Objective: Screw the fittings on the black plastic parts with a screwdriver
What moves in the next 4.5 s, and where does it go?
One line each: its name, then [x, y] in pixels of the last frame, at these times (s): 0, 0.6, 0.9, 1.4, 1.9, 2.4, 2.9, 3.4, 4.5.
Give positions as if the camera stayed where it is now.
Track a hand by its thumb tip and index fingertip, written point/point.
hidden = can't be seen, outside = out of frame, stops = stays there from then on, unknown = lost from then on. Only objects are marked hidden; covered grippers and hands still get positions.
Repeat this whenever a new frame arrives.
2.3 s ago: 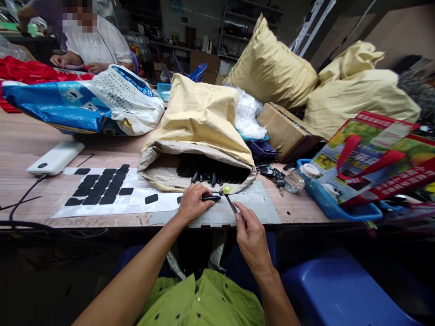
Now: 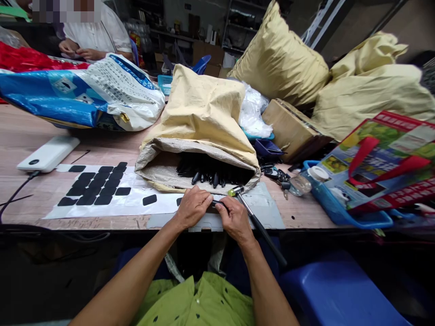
small yellow-tipped mallet: [256, 223] [256, 223] [256, 223] [256, 223] [256, 223] [255, 219] [244, 220] [233, 217] [254, 216]
black plastic part: [215, 204] [216, 209] [203, 250] hidden hidden hidden hidden hidden hidden
black plastic part: hidden hidden hidden hidden [193, 179] [198, 174] [211, 197] [211, 196] [210, 189]
left hand: [213, 196]/[210, 207] [209, 190]/[214, 203] [197, 184]/[203, 194] [190, 182]/[197, 186] [193, 181]/[192, 177] [201, 179]/[197, 179] [212, 201]/[209, 196] [211, 201]/[209, 196] [206, 182]/[204, 197]
right hand: [218, 203]/[217, 208] [216, 212]/[216, 213] [201, 249]/[204, 248] [196, 253]/[197, 250] [219, 237]/[219, 244] [248, 209]/[249, 207] [240, 216]/[238, 203] [232, 214]/[226, 198] [251, 208]/[247, 201]

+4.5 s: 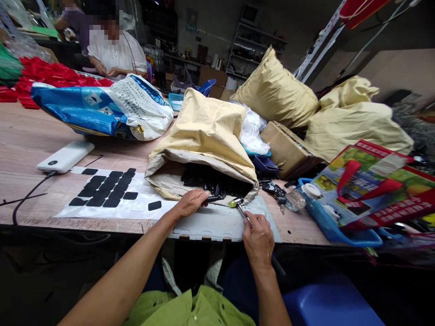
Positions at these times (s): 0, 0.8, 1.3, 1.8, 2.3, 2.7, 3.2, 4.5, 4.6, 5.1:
small yellow-tipped mallet: [252, 227] [253, 229] [253, 229] [252, 229] [252, 231] [250, 227] [237, 230] [255, 230] stops
black plastic part: [213, 198] [228, 267] hidden hidden hidden hidden hidden hidden hidden hidden
left hand: [210, 192]/[206, 206] [220, 256]/[216, 261] [192, 267]/[190, 266] [195, 184]/[192, 183] [215, 212]/[214, 208] [215, 212]/[215, 207] [215, 211]/[216, 207] [213, 204]/[213, 210] [213, 204]/[211, 211] [216, 208]/[215, 216]
right hand: [249, 220]/[246, 212] [248, 221]/[246, 212] [248, 221]/[246, 212] [247, 221]/[246, 212] [245, 219]/[245, 212] [246, 222]/[243, 211] [237, 225]/[232, 211] [249, 219]/[246, 208] stops

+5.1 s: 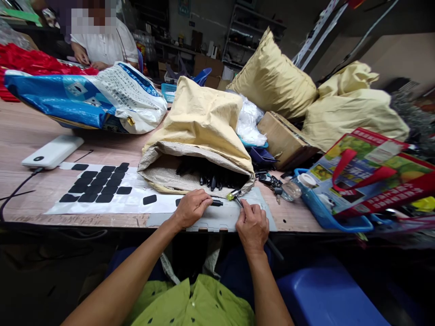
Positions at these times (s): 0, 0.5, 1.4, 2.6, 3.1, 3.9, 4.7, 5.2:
small yellow-tipped mallet: [251, 219] [251, 220] [251, 219] [225, 222] [251, 219] stops
black plastic part: hidden hidden [213, 192] [206, 201] [210, 202] stops
left hand: [212, 200]/[211, 208] [182, 254]/[185, 250] [210, 198]/[207, 195] [208, 205]/[207, 203] [206, 206]/[207, 201] stops
right hand: [245, 210]/[243, 200] [245, 210]/[243, 200] [244, 210]/[242, 200] [224, 214]/[216, 201] [246, 209]/[241, 199] stops

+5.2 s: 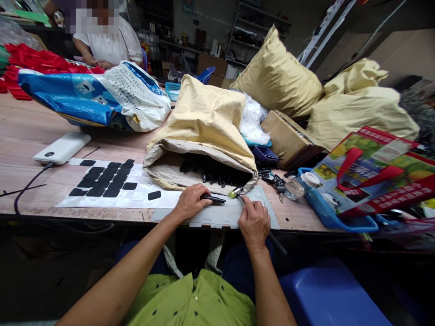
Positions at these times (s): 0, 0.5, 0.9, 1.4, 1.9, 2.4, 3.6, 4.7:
black plastic part: [214, 198] [213, 199] [213, 200] [211, 199] [214, 198] [217, 200] [195, 247] hidden
left hand: [209, 199]/[210, 197] [209, 200]/[210, 198] [208, 200]/[209, 197] [207, 200]/[209, 197] [210, 199]/[213, 197] [211, 197]/[212, 199] [211, 191]/[212, 202] [189, 168]/[186, 166]
right hand: [248, 206]/[244, 196] [248, 207]/[244, 196] [247, 207]/[243, 196] [215, 203]/[215, 196] [217, 200]/[215, 199] [212, 202]/[214, 197] [194, 253]/[196, 254] [252, 211]/[250, 209]

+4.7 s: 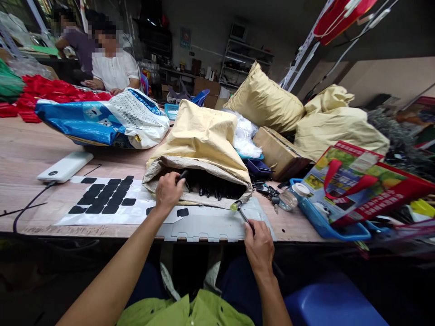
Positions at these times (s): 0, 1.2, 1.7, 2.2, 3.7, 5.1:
small yellow-tipped mallet: [253, 232] [238, 228] [235, 229] [238, 228] [248, 227] [252, 231]
black plastic part: [181, 177] [211, 213] [211, 211] [211, 213] [213, 210] [215, 214]
left hand: [186, 182]/[184, 180] [211, 215]/[213, 212] [211, 216]/[212, 211] [213, 217]/[213, 212] [214, 210]/[213, 212] [211, 212]/[213, 214]
right hand: [248, 222]/[246, 221] [237, 224]/[233, 212] [234, 227]/[228, 216] [239, 224]/[233, 212] [245, 220]/[240, 211] [213, 218]/[214, 214]

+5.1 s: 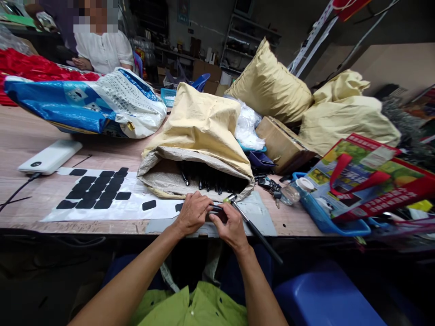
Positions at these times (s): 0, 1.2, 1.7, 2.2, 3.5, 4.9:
small yellow-tipped mallet: [252, 226] [252, 226] [252, 226] [252, 226] [252, 226] [240, 226]
black plastic part: [215, 209] [214, 211] [211, 214] [212, 219] hidden hidden
black plastic part: [184, 176] [184, 176] [184, 176] [184, 176] [180, 175] [212, 209]
left hand: [211, 207]/[212, 209] [212, 209]/[209, 215] [211, 208]/[206, 218] [208, 216]/[205, 224] [185, 180]/[177, 181] [211, 213]/[213, 208]
right hand: [212, 213]/[214, 210] [215, 211]/[215, 218] [212, 215]/[210, 215] [218, 217]/[215, 209] [221, 213]/[217, 216] [239, 224]/[230, 209]

